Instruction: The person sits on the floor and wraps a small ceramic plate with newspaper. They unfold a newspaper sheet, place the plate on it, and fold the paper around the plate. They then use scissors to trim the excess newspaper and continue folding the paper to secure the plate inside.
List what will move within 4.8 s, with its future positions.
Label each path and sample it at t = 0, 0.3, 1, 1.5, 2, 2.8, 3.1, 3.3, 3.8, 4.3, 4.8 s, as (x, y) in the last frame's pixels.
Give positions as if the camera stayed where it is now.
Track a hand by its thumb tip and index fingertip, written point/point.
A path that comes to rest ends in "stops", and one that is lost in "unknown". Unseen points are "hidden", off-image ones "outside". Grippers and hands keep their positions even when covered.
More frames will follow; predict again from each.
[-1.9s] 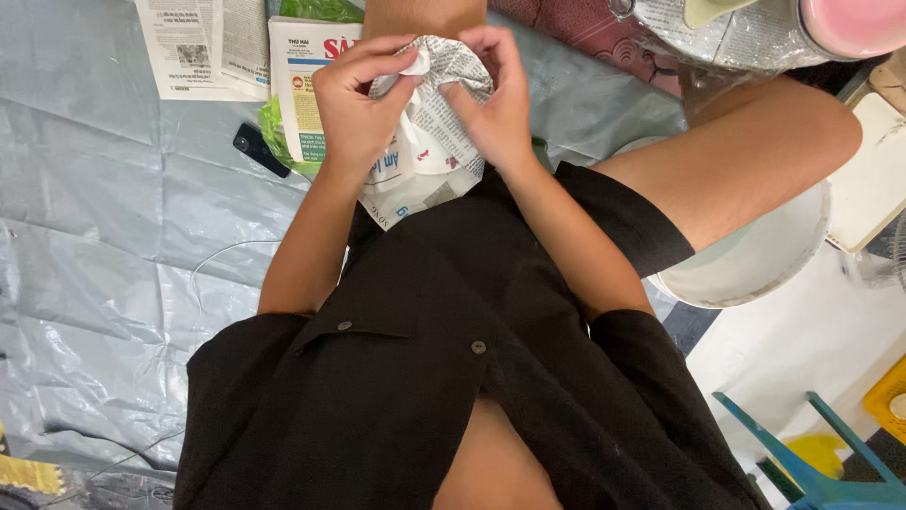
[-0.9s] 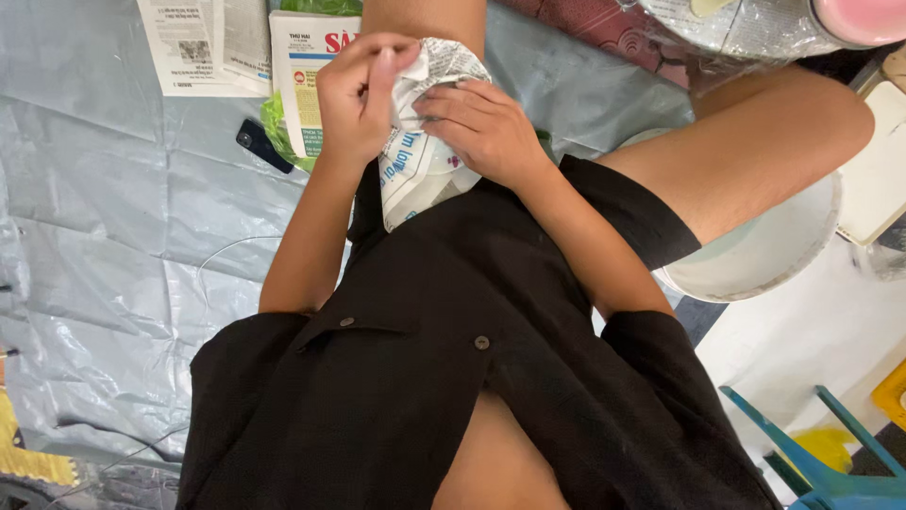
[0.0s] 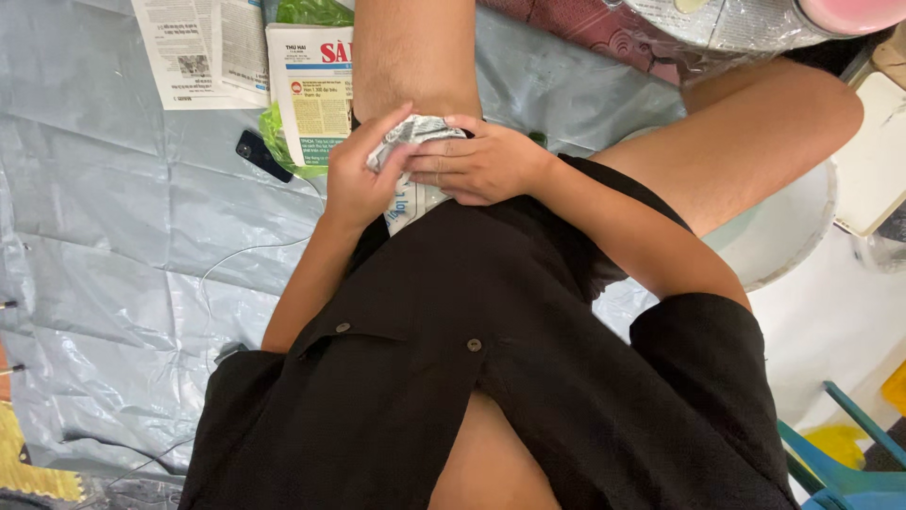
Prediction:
newspaper-wrapped plate: (418, 159) (403, 120) (394, 81) (393, 84) (405, 80) (403, 81) (403, 86) (401, 87) (404, 82) (423, 24) outside
left hand: (409, 144)/(406, 105) (381, 81)/(376, 43) (377, 46)/(368, 9) (387, 117)/(324, 44) (392, 102)/(338, 41) (379, 106)/(409, 83) (379, 109)/(406, 86) (378, 112)/(406, 88) (384, 107)/(405, 78) (340, 95)/(367, 88) outside
right hand: (449, 191)/(415, 170) (456, 192)/(404, 156) (418, 143)/(414, 132) (398, 94)/outside (411, 87)/(461, 33) (448, 109)/(468, 113) (459, 102)/(469, 85) (444, 99)/(457, 76) (429, 103)/(452, 61) (458, 47)/outside outside

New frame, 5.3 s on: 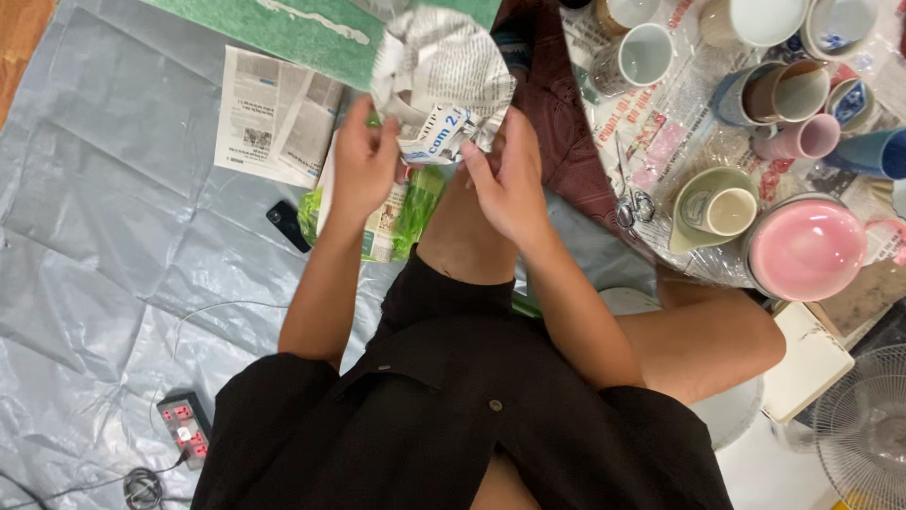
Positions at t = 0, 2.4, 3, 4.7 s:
left hand: (397, 121)/(396, 100) (806, 45)/(827, 36) (399, 212)/(410, 198) (362, 140)/(356, 134)
right hand: (466, 146)/(493, 103) (601, 219)/(612, 197) (437, 259)/(436, 228) (367, 237)/(341, 229)

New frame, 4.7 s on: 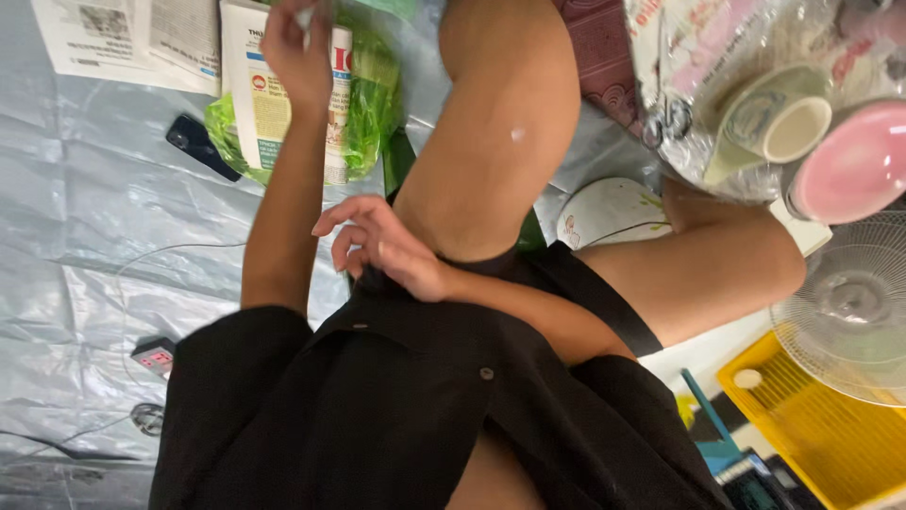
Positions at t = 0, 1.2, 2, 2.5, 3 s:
newspaper sheet with photo and blue headline: hidden (545, 280) (550, 233) (538, 246) (536, 255)
left hand: (320, 20)/(308, 10) (539, 289)/(547, 273) (470, 247)/(475, 224) (407, 208)/(448, 182) (462, 216)/(455, 184)
right hand: (383, 247)/(337, 220) (568, 260)/(594, 227) (642, 244)/(631, 219) (636, 259)/(628, 239) (667, 264)/(678, 234)

